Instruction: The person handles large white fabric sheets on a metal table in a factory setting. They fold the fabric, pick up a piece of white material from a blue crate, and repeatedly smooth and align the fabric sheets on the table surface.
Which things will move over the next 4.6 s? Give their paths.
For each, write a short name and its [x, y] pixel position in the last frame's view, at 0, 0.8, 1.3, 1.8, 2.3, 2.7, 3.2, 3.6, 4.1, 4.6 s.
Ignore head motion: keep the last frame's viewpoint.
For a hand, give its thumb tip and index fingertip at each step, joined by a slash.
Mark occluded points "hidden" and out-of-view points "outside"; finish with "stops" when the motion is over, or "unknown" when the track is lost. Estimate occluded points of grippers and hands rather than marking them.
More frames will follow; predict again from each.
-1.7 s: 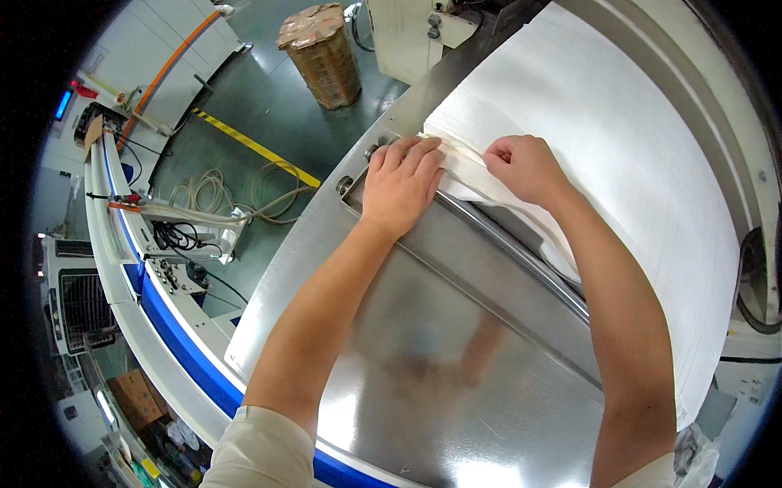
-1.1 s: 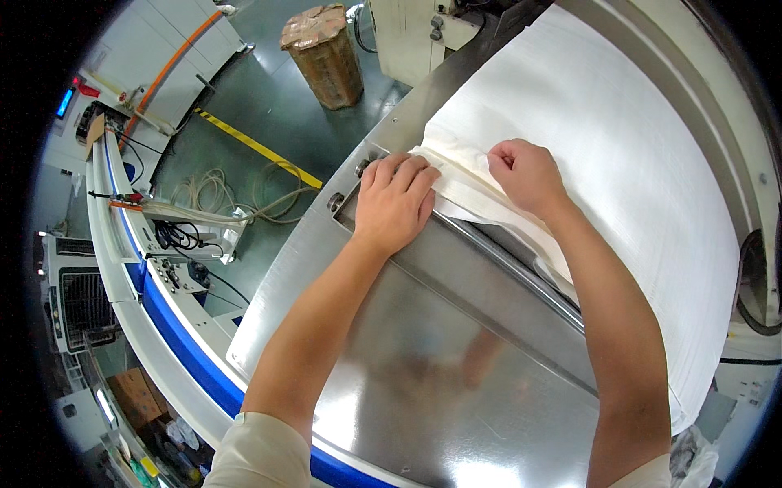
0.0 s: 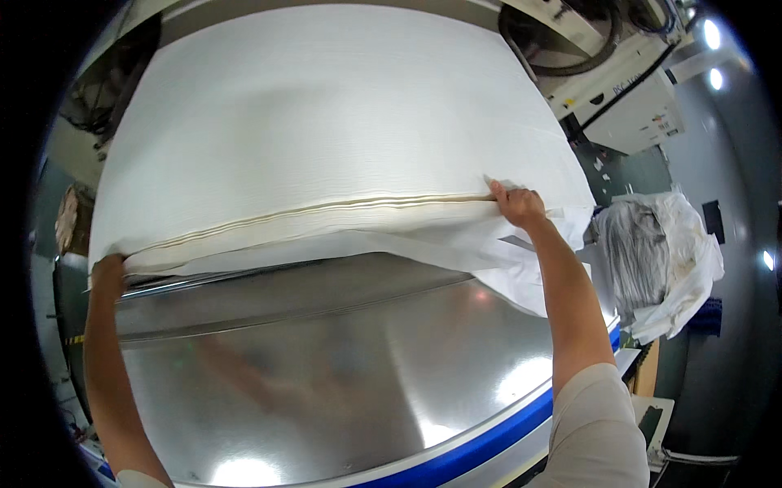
long layered strip of white fabric: [348, 226] [382, 240] [388, 281] [403, 279] [415, 377] outside [760, 327] [599, 355] stops
left hand: [122, 280]/[121, 262] [104, 287]/[106, 276] [112, 372]/[110, 359] [282, 475]/[272, 456] outside outside outside/[557, 486] [604, 456]/[598, 453] [626, 418]/[624, 415] [633, 390]/[627, 387]
right hand: [493, 186]/[509, 203] [586, 215]/[585, 209] [593, 272]/[589, 259] [502, 366]/[508, 358] outside/[374, 463] outside [739, 391]/[740, 373] [552, 449]/[549, 449] [588, 423]/[584, 422] [586, 416]/[582, 417]

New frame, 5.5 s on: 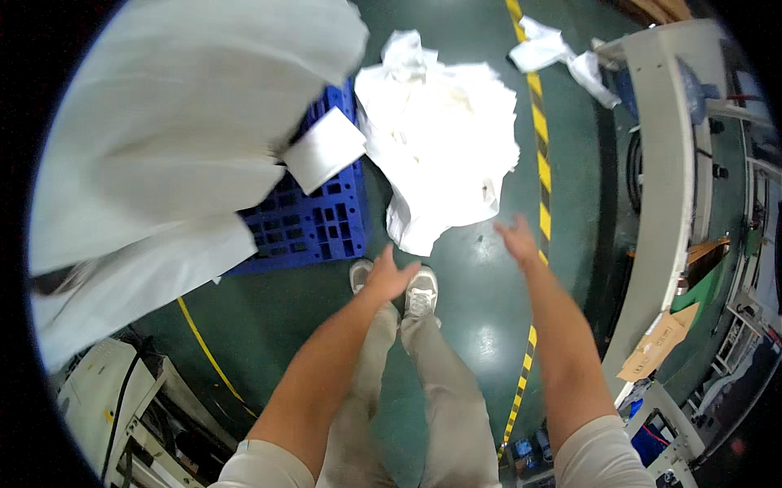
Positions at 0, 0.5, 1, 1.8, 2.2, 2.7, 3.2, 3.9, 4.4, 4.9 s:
long layered strip of white fabric: [440, 140] [422, 151] outside hidden hidden [84, 321] hidden hidden hidden hidden
left hand: [418, 267]/[387, 244] [427, 263]/[408, 245] [376, 471]/[376, 427] [49, 311]/[74, 313] [63, 345]/[76, 346] unknown
right hand: [492, 224]/[513, 215] [416, 232]/[416, 243] [501, 478]/[503, 412] unknown

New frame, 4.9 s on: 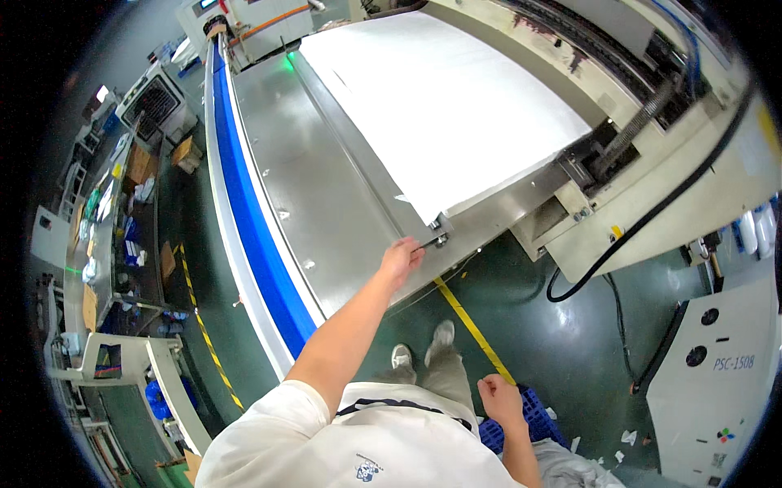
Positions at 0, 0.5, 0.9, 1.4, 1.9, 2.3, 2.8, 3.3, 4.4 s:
small white fabric scrap: [402, 198] [402, 198] [397, 194] [414, 201] hidden hidden hidden [372, 265] [369, 316]
left hand: [414, 244]/[412, 239] [413, 223]/[411, 228] [428, 197]/[426, 201] [424, 219]/[425, 207] [425, 227]/[428, 217] [439, 235]/[436, 233] [406, 302]/[405, 300] [362, 273]/[367, 270] [360, 334]/[366, 329]
right hand: [481, 384]/[487, 384] [476, 293]/[479, 293] [440, 220]/[451, 212] [453, 211]/[460, 223] [451, 218]/[455, 225] [449, 217]/[454, 225] [445, 216]/[446, 223] [446, 221]/[457, 218] [440, 203]/[450, 190]

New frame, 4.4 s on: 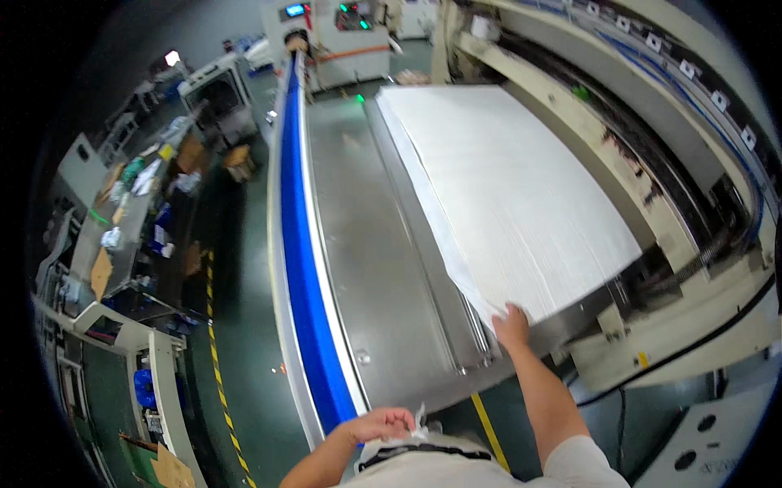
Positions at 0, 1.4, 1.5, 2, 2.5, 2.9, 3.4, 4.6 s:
small white fabric scrap: [420, 425] [311, 466] [302, 469] [276, 461] [283, 472] [292, 470] hidden hidden
left hand: [406, 436]/[411, 431] [308, 483]/[310, 476] [298, 481]/[299, 473] [272, 460]/[272, 456] [278, 479]/[287, 475] [283, 472]/[292, 468] [279, 458]/[279, 456] [230, 403]/[229, 402]
right hand: [497, 316]/[509, 304] [305, 477]/[311, 476] [295, 480]/[301, 480] [274, 477]/[273, 463] [279, 481]/[282, 469] [289, 483]/[295, 476] outside [335, 301]/[337, 305]

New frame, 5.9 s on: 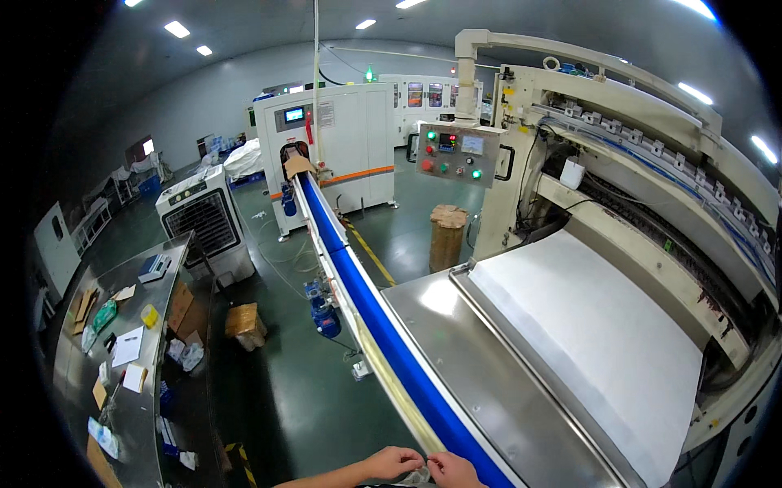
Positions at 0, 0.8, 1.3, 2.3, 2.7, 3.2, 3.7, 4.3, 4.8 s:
left hand: [419, 463]/[420, 463] [454, 457]/[457, 454] stops
right hand: [433, 464]/[433, 460] [463, 457]/[462, 455] stops

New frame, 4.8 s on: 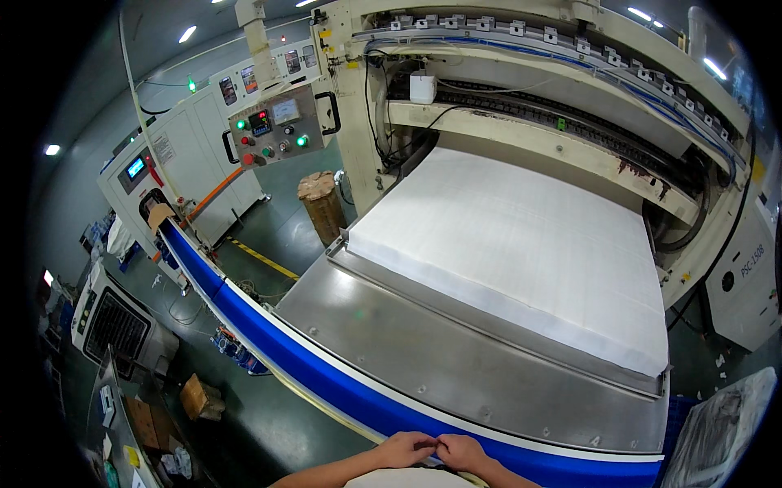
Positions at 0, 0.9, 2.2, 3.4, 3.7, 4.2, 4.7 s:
left hand: [434, 450]/[434, 443] [433, 450]/[434, 443] [432, 450]/[433, 444] outside outside outside outside
right hand: [438, 447]/[439, 446] [438, 447]/[438, 446] [438, 448]/[440, 447] [645, 383]/[649, 376] [634, 381]/[643, 379] [569, 393]/[566, 397] [445, 444]/[444, 441]

